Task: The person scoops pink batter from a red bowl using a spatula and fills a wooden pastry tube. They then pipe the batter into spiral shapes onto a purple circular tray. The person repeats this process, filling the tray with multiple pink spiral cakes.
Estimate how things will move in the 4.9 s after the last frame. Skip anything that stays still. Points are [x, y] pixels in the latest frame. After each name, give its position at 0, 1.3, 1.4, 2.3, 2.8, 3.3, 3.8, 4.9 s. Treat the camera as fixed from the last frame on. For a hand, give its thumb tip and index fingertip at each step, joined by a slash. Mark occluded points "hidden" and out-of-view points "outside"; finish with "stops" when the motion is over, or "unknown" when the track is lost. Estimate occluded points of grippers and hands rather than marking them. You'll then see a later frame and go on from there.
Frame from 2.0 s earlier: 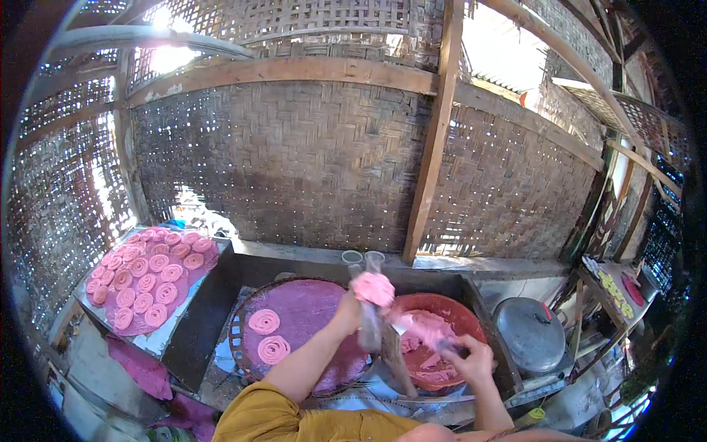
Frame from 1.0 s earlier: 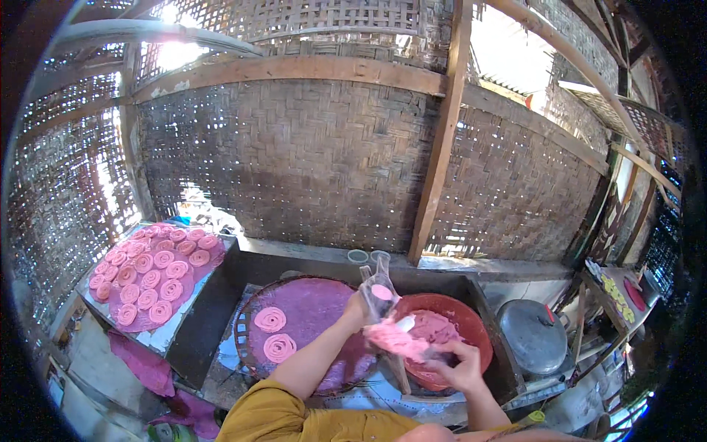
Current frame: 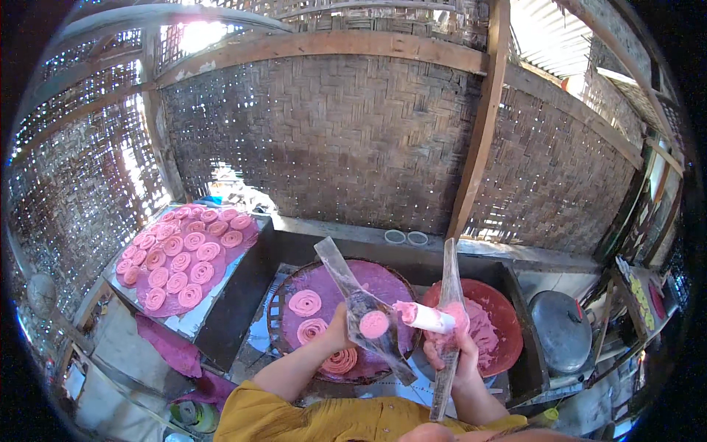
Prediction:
wooden press handle with brass tube: [367, 318] [375, 319] [373, 314] [391, 321] [380, 313] [377, 312] [376, 311] [401, 305]
wooden handle with white plunger: [449, 323] [406, 303] [410, 300] [421, 302] [401, 290] [400, 294] [397, 295] [427, 298]
left hand: [366, 306]/[378, 287] [388, 334]/[390, 309] [388, 329]/[392, 299] [353, 240]/[369, 238] [329, 237]/[348, 236] [322, 249]/[342, 248] [309, 252]/[330, 242] [373, 322]/[372, 328]
right hand: [468, 324]/[439, 328] [398, 363]/[419, 293] [429, 357]/[407, 332] [456, 331]/[430, 339] [450, 331]/[425, 331] [458, 345]/[426, 332] [461, 353]/[427, 338] [446, 338]/[436, 315]

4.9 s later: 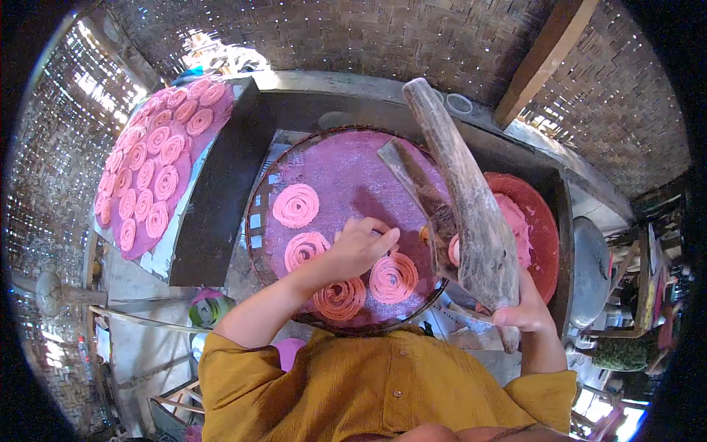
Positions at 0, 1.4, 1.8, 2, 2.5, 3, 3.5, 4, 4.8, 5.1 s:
wooden press handle with brass tube: [440, 232] [369, 240] [351, 226] [342, 238] [330, 248] [302, 204] [336, 197] [325, 187] [403, 185] [377, 234]
wooden handle with white plunger: [481, 232] [398, 206] [383, 200] [380, 217] [364, 227] [367, 212] [376, 180] [367, 175] [448, 182] [425, 224]
left hand: [394, 240]/[391, 242] [283, 106]/[300, 88] [244, 107]/[259, 80] [230, 109]/[249, 75] [205, 122]/[226, 78] [212, 107]/[229, 70] [314, 170]/[330, 166] [308, 216]/[318, 216] [347, 274]/[344, 252] [258, 92]/[347, 71]
right hand: [495, 322]/[485, 253] [444, 241]/[425, 243] [451, 263]/[433, 241] [453, 283]/[439, 260] [450, 300]/[440, 272] [437, 282]/[438, 260] [409, 262]/[401, 236] [395, 251]/[387, 231] [465, 248]/[445, 243] [481, 275]/[440, 278]

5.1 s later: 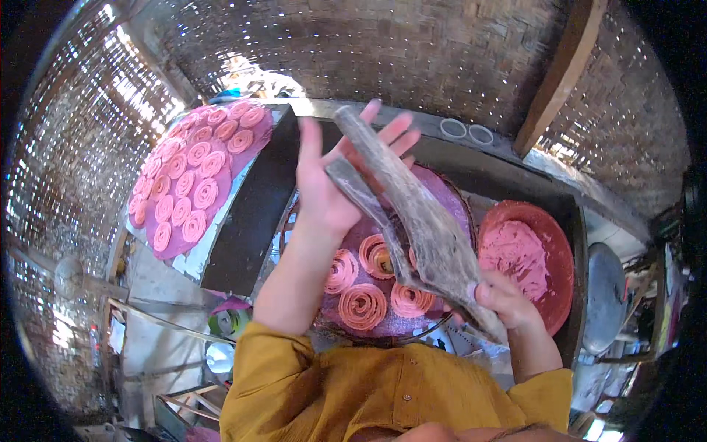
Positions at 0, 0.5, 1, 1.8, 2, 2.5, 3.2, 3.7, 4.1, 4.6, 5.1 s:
wooden press handle with brass tube: [398, 249] [457, 244] [448, 238] [399, 179] [428, 221] [434, 182] [466, 178] [471, 178] [401, 141] [217, 320] [244, 323]
wooden handle with white plunger: [439, 241] [476, 225] [473, 223] [477, 220] [476, 239] [492, 224] [496, 200] [502, 204] [435, 202] [193, 308] [217, 303]
round purple-lined woven tray: [378, 250] [378, 250] [378, 250] [378, 250] [378, 250] [378, 250] [378, 250] [378, 250] [378, 250] [378, 243] [391, 241]
left hand: [302, 124]/[376, 109] [392, 129]/[429, 122] [380, 127]/[407, 115] [360, 106]/[394, 91] [367, 123]/[400, 110] [415, 126]/[455, 123] [440, 198]/[440, 218] [439, 238]/[432, 229] [436, 220]/[430, 190] [217, 299]/[217, 283] [227, 296]/[235, 286]
right hand: [487, 287]/[453, 293] [506, 248]/[489, 271] [504, 256]/[497, 269] [514, 261]/[511, 263] [513, 277]/[510, 281] [522, 267]/[519, 264] [519, 242]/[514, 242] [523, 247]/[519, 243] [469, 258]/[462, 252] [465, 302]/[468, 293] [348, 335]/[361, 329]

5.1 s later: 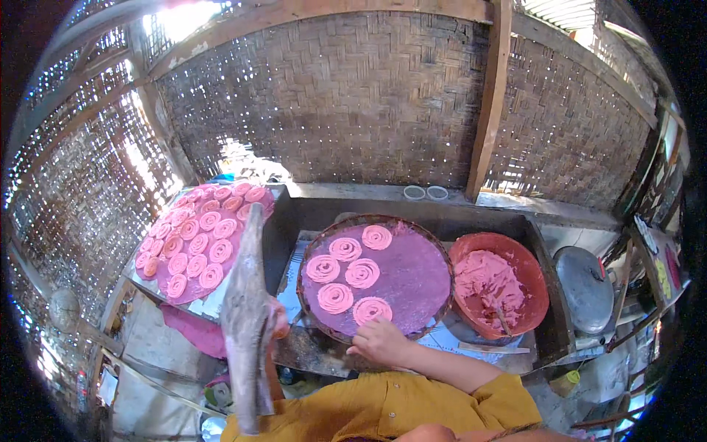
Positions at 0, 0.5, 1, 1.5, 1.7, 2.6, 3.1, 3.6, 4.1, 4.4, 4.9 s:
wooden press handle with brass tube: [271, 331] [384, 339] [378, 285] [251, 250] [206, 284] [191, 304] [185, 314] [358, 303] [349, 298] [321, 297] [339, 303]
wooden handle with white plunger: [247, 315] [310, 311] [551, 273] [340, 275] [255, 284] [230, 297] [251, 330] [308, 293] [373, 247] [339, 325] [357, 253]
batter-coated spatula: [502, 318] [502, 318] [502, 318] [487, 296] [497, 318] [521, 312] [525, 314] [453, 299] [431, 296] [428, 284] [432, 288]
left hand: [258, 307]/[263, 301] [388, 279]/[386, 264] [386, 292]/[387, 270] [271, 263]/[270, 238] [228, 265]/[223, 244] [184, 293]/[176, 274] [175, 316]/[176, 289] [366, 316]/[365, 283] [365, 310]/[362, 279] [346, 304]/[342, 273] [355, 309]/[350, 282]
right hand: [355, 350]/[365, 342] [369, 299]/[355, 255] [593, 248]/[602, 223] [469, 299]/[477, 292] [498, 319]/[498, 320] [518, 310]/[519, 311] [522, 320]/[527, 318] [478, 307]/[460, 306] [403, 307]/[385, 291] [456, 294]/[445, 280] [452, 298]/[454, 274]

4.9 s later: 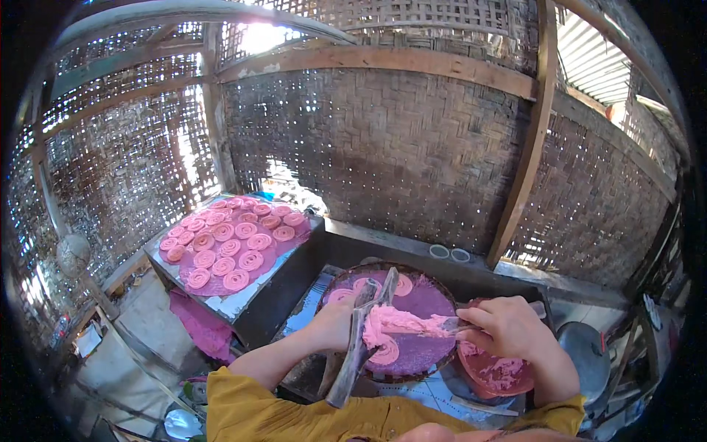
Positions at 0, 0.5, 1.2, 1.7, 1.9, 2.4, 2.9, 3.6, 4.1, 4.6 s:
wooden press handle with brass tube: [361, 329] [376, 327] [440, 306] [443, 306] [462, 319] [451, 313] [399, 273] [388, 317] [398, 341] [419, 296]
wooden handle with white plunger: [388, 290] [408, 284] [448, 342] [451, 348] [457, 282] [455, 352] [440, 328] [472, 314] [418, 314] [460, 287]
batter-coated spatula: [447, 326] [447, 330] [516, 333] [503, 328] [505, 327] [507, 320] [525, 354] [504, 360] [488, 365] [488, 365]
left hand: [374, 337]/[375, 313] [391, 331]/[393, 310] [437, 276]/[449, 275] [459, 308]/[463, 287] [468, 314]/[469, 296] [464, 294]/[468, 302] [422, 294]/[423, 291] [405, 332]/[418, 309] [407, 360]/[416, 328] [412, 294]/[431, 245]
right hand: [462, 338]/[467, 318] [438, 336]/[434, 333] [512, 344]/[524, 335] [503, 339]/[516, 331] [503, 337]/[514, 327] [509, 336]/[519, 327] [508, 357]/[520, 350] [452, 349]/[479, 284] [419, 367]/[428, 324] [474, 344]/[437, 327]

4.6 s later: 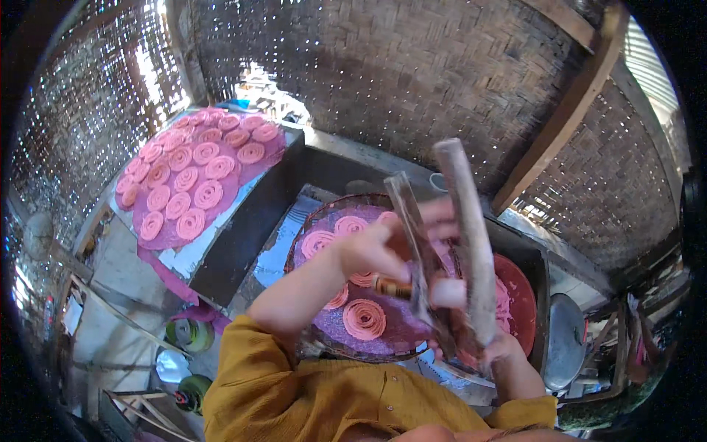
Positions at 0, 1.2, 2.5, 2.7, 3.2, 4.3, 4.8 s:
wooden press handle with brass tube: [424, 282] [419, 268] [421, 275] [427, 263] [420, 224] [441, 319] [430, 318]
wooden handle with white plunger: [477, 271] [445, 251] [448, 271] [461, 273] [461, 267] [468, 308] [455, 314]
left hand: [418, 291]/[452, 209] [351, 164]/[372, 181] [346, 166]/[370, 193] [373, 170]/[414, 184] [418, 261]/[419, 267] [387, 186]/[437, 187] [396, 211]/[412, 202]
right hand: [482, 360]/[438, 313] [477, 304]/[459, 290] [487, 340]/[477, 320] [489, 339]/[483, 315] [475, 318]/[474, 298] [488, 335]/[461, 354] [474, 339]/[464, 351]

